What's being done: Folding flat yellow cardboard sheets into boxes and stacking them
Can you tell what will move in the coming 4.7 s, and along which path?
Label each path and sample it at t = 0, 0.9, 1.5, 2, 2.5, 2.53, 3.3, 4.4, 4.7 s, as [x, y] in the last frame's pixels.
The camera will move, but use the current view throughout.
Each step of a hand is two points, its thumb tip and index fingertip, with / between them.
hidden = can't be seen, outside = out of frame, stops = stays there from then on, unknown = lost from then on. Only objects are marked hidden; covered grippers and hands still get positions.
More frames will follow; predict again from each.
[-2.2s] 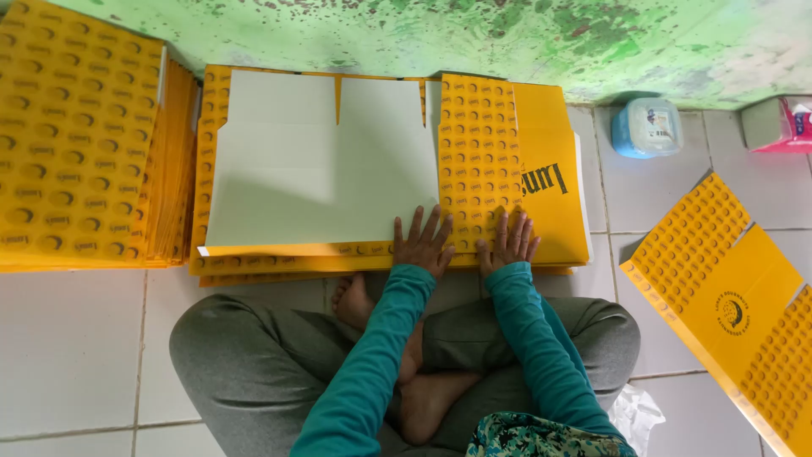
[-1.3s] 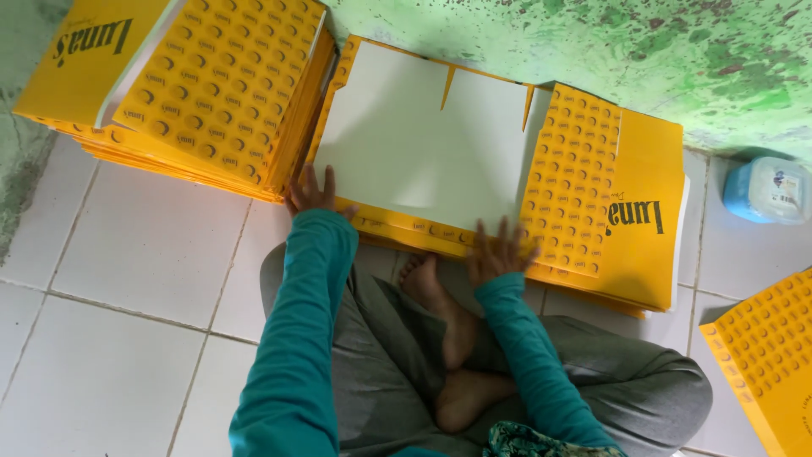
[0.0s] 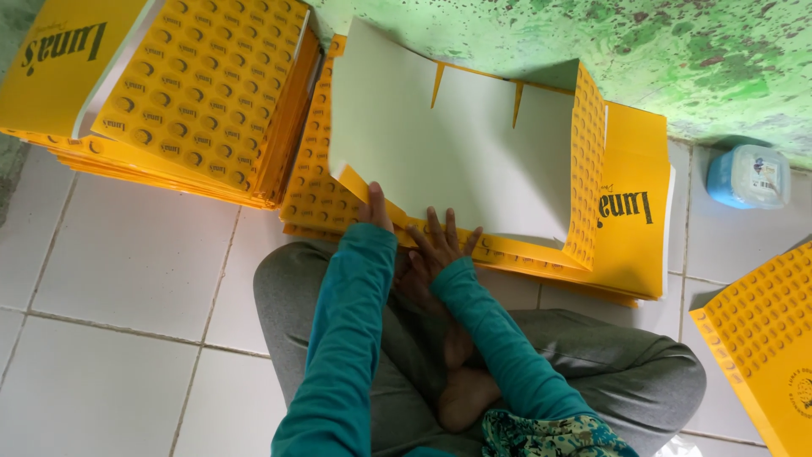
yellow cardboard box sheet: [463, 163] [502, 157] [506, 156] [502, 160] [508, 163] stops
left hand: [393, 213]/[370, 190] [477, 243]/[479, 197] [463, 229]/[466, 198] [393, 202]/[396, 186] [459, 168]/[437, 141] [461, 163]/[438, 136] [461, 185]/[453, 153] [503, 222]/[487, 188] [503, 224]/[486, 187]
right hand: [412, 255]/[411, 225] [435, 268]/[426, 248] [452, 226]/[441, 206] [412, 224]/[407, 197] [412, 232]/[407, 201] [411, 233]/[406, 201] [420, 236]/[410, 212] [482, 280]/[506, 241] [579, 271]/[572, 249]

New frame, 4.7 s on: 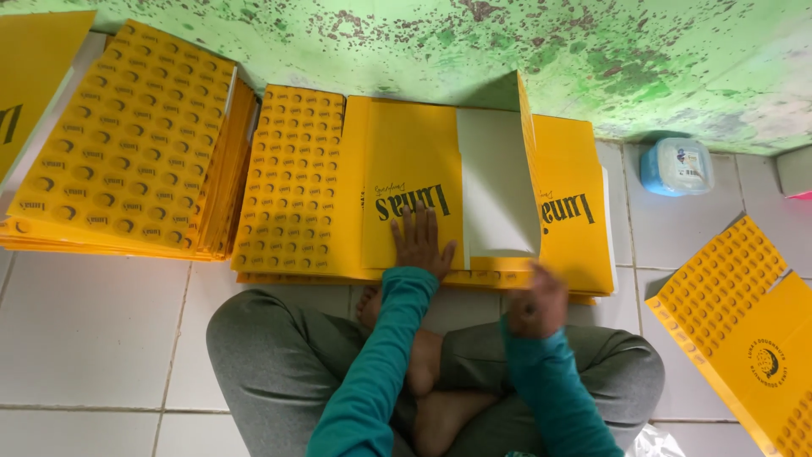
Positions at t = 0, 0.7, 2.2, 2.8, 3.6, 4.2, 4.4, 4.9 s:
left hand: [454, 242]/[432, 209] [462, 249]/[455, 219] [462, 273]/[470, 258] [461, 273]/[468, 251] [463, 273]/[462, 265] [459, 280]/[467, 267] [460, 283]/[466, 271] [391, 263]/[360, 245]
right hand: [525, 279]/[517, 259] [466, 267]/[461, 242] [479, 269]/[472, 250] [472, 269]/[471, 244] [470, 275]/[467, 265] [478, 283]/[468, 269] [492, 254]/[495, 231] [492, 257]/[496, 238]

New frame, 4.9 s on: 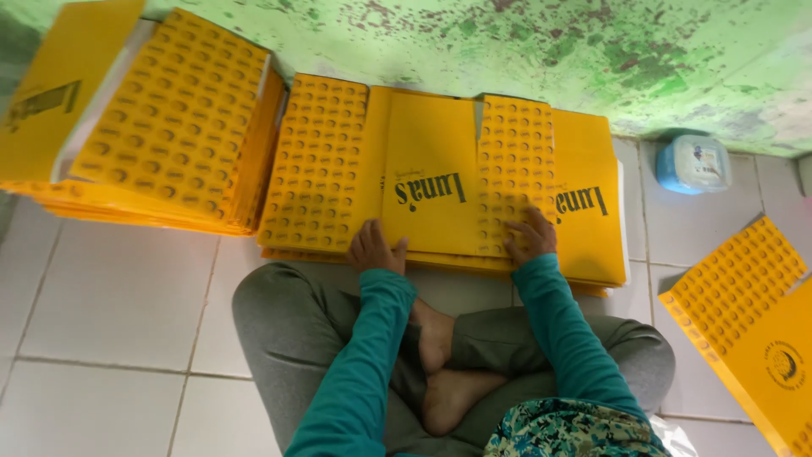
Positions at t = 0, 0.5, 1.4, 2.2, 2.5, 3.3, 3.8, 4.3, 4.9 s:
yellow cardboard box sheet: [469, 175] [465, 206] outside [114, 120] [126, 119] [124, 121] [119, 126] [99, 117] [87, 124]
stack of folded yellow boxes: [140, 127] [140, 127] [140, 127] [140, 127] [140, 127] [140, 127] [169, 147] [149, 141] [165, 160]
left hand: [405, 241]/[376, 221] [393, 239]/[376, 228] [121, 159]/[27, 151] [158, 180]/[102, 165] [160, 182]/[106, 168] [163, 181]/[104, 165] [144, 171]/[76, 189] [125, 154]/[84, 188] outside
right hand: [504, 241]/[508, 222] [540, 261]/[540, 250] [270, 167]/[271, 123] [198, 186]/[247, 156] [205, 163]/[204, 129] [209, 149]/[207, 113] [207, 129]/[248, 107] [175, 123]/[201, 130] [195, 141]/[201, 138]

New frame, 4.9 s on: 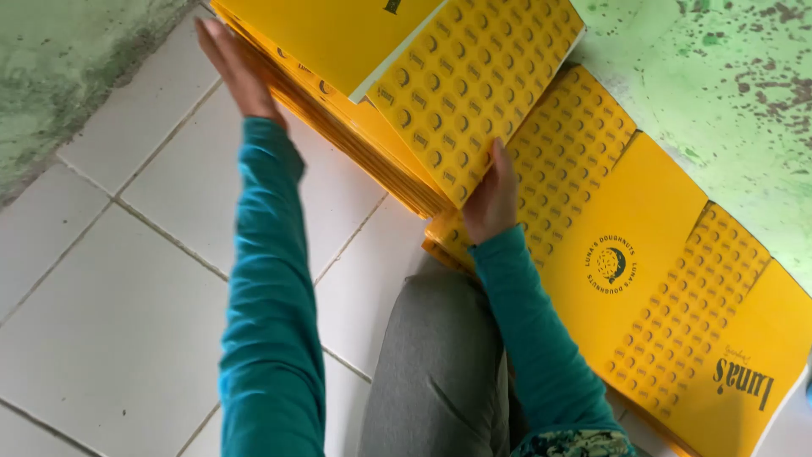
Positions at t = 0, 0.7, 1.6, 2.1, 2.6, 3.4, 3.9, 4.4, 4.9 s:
yellow cardboard box sheet: [403, 51] [392, 48] [404, 52] [404, 52] [417, 54] [446, 45] [444, 43] [443, 41] [439, 60]
stack of folded yellow boxes: [387, 95] [384, 95] [390, 105] [390, 83] [403, 95] [413, 68] stops
left hand: [214, 37]/[188, 19] [199, 16]/[244, 21] [344, 142]/[320, 133] [157, 42]/outside unknown
right hand: [498, 142]/[477, 121] [490, 128]/[474, 104] [524, 122]/[484, 100] [541, 136]/[504, 120] [518, 103]/[488, 81] [424, 199]/[432, 154] [448, 191]/[445, 150] [424, 189]/[413, 159] [416, 194]/[410, 161]

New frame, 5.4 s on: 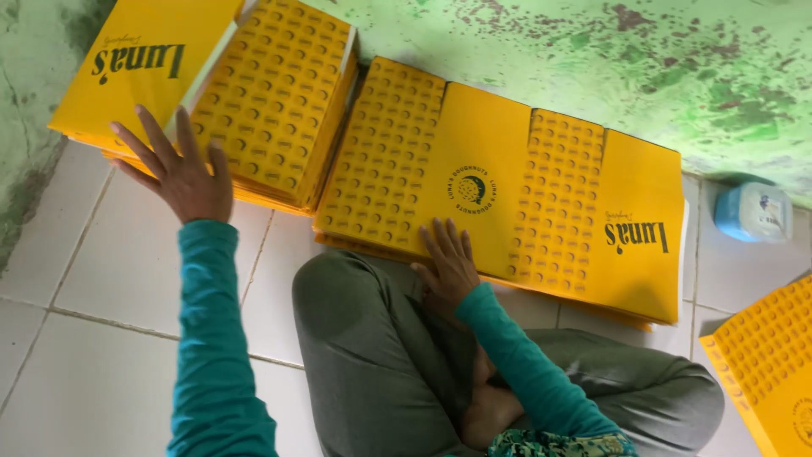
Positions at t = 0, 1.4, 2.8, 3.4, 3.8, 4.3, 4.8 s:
yellow cardboard box sheet: [505, 197] hidden [524, 192] [531, 192] [535, 189] [535, 190] [526, 191]
left hand: [214, 149]/[180, 109] [537, 261]/[581, 261] [421, 243]/[418, 238] [423, 238]/[412, 234] [433, 225]/[418, 184] stops

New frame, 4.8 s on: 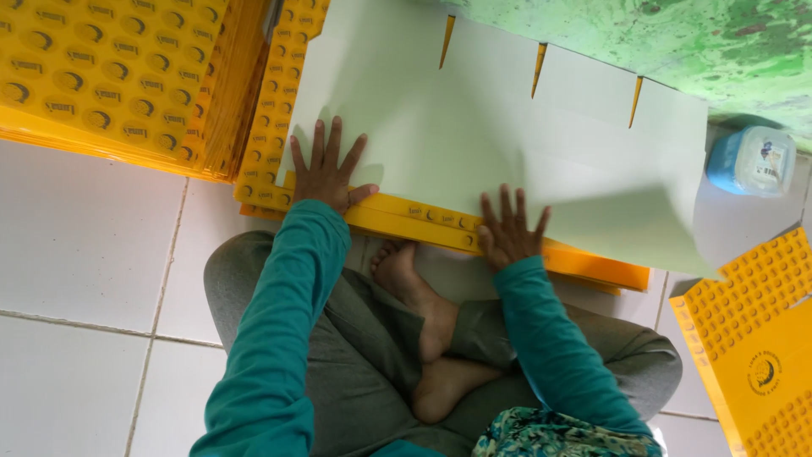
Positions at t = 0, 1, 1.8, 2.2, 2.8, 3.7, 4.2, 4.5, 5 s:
yellow cardboard box sheet: [501, 140] [511, 151] [509, 148] [490, 133] [490, 130] [493, 132] [492, 141] [473, 136] [488, 152]
left hand: [380, 187]/[365, 138] [491, 221]/[490, 182] [468, 225]/[455, 187] [469, 225]/[465, 187] [392, 190]/[366, 154] [389, 188]/[360, 153] [381, 192]/[354, 156] [442, 215]/[432, 179] [603, 254]/[613, 220]
right hand: [483, 228]/[483, 195] [526, 237]/[533, 202] [515, 237]/[518, 205] [548, 244]/[551, 215] [639, 240]/[659, 215] [682, 241]/[663, 256] [670, 258]/[695, 262] [651, 257]/[677, 263] [652, 254]/[687, 263]

